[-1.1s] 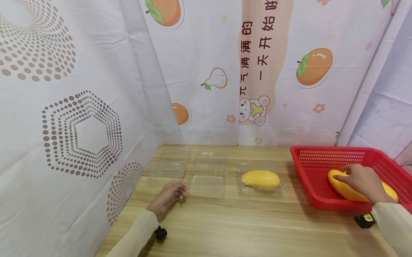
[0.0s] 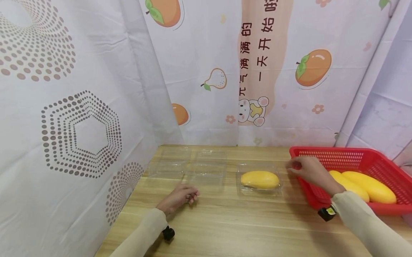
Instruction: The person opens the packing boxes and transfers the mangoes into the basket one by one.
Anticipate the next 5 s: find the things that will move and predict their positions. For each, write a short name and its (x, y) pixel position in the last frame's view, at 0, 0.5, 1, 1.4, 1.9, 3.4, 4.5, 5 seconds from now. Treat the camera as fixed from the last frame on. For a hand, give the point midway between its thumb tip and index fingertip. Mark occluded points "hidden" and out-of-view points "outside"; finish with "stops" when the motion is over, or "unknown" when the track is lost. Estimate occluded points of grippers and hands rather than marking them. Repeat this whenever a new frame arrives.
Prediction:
left hand: (196, 194) (211, 196) (225, 199) (233, 199) (237, 196) (241, 192) stops
right hand: (289, 170) (267, 175) (251, 184) (244, 187) (243, 189) stops

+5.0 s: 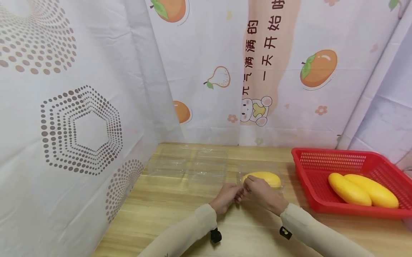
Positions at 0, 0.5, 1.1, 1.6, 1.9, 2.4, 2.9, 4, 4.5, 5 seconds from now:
right hand: (245, 192) (246, 191) (255, 192) (263, 194) (267, 194) (269, 193) (269, 193) (269, 190) (270, 189) (272, 176)

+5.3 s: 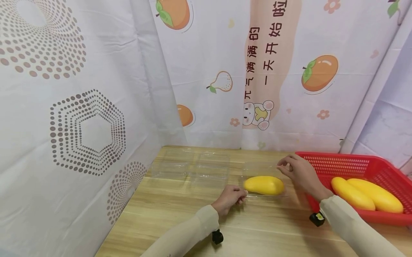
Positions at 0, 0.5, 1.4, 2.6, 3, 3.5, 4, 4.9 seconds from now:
right hand: (278, 170) (286, 159) (285, 150) (280, 160) (280, 166) (283, 171) (282, 172) (280, 169)

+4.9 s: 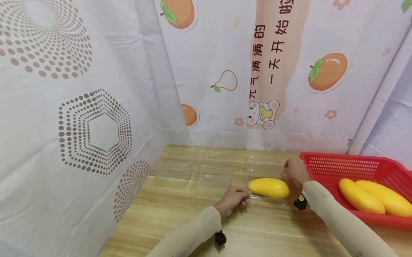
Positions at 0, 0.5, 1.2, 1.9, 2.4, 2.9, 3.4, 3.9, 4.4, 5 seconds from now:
yellow mango: (268, 188) (268, 188) (269, 188) (269, 188) (269, 188) (269, 187) (273, 182) (280, 176) (286, 170) (295, 163)
right hand: (286, 170) (281, 174) (276, 188) (275, 191) (274, 191) (275, 189) (280, 186) (288, 180) (294, 175) (303, 170)

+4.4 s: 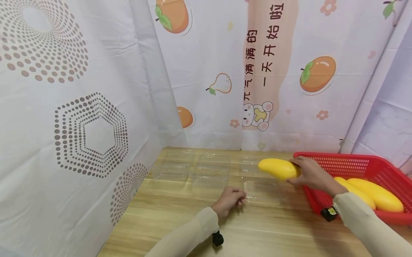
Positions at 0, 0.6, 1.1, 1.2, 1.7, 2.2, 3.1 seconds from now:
yellow mango: (280, 169) (289, 162) (306, 159) (310, 159) (321, 165) (327, 172) (327, 184)
right hand: (288, 174) (296, 169) (310, 165) (315, 165) (328, 173) (335, 181) (335, 190)

